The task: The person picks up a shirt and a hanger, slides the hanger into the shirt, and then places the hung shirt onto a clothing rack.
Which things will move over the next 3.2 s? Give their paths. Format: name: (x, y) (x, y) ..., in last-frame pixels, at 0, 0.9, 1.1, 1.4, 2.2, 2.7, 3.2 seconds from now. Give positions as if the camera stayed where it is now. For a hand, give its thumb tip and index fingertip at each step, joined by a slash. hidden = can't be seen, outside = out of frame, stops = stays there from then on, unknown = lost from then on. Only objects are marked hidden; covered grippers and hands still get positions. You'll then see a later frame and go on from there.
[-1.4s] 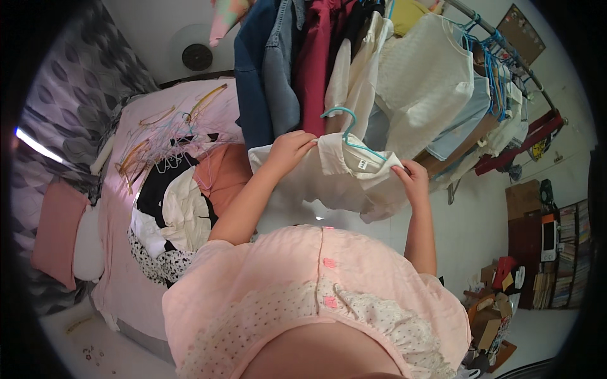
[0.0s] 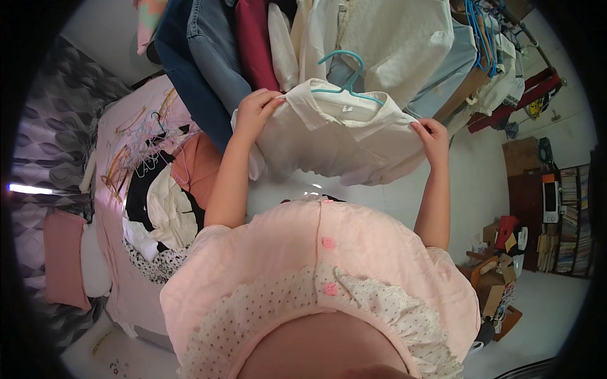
white collared shirt on a teal hanger: (340, 135) (396, 142) (402, 118) (405, 78) (400, 11) (389, 7) (397, 10)
left hand: (282, 101)/(281, 99) (371, 121)/(371, 113) (386, 114)/(387, 101) (407, 94)/(407, 70) (401, 46)/(406, 30) (390, 49)/(391, 28) (394, 47)/(394, 31)
right hand: (414, 123)/(415, 126) (436, 148)/(430, 148) (427, 132)/(420, 128) (420, 83)/(415, 77) (412, 16)/(406, 13) (395, 29)/(397, 17) (393, 37)/(404, 20)

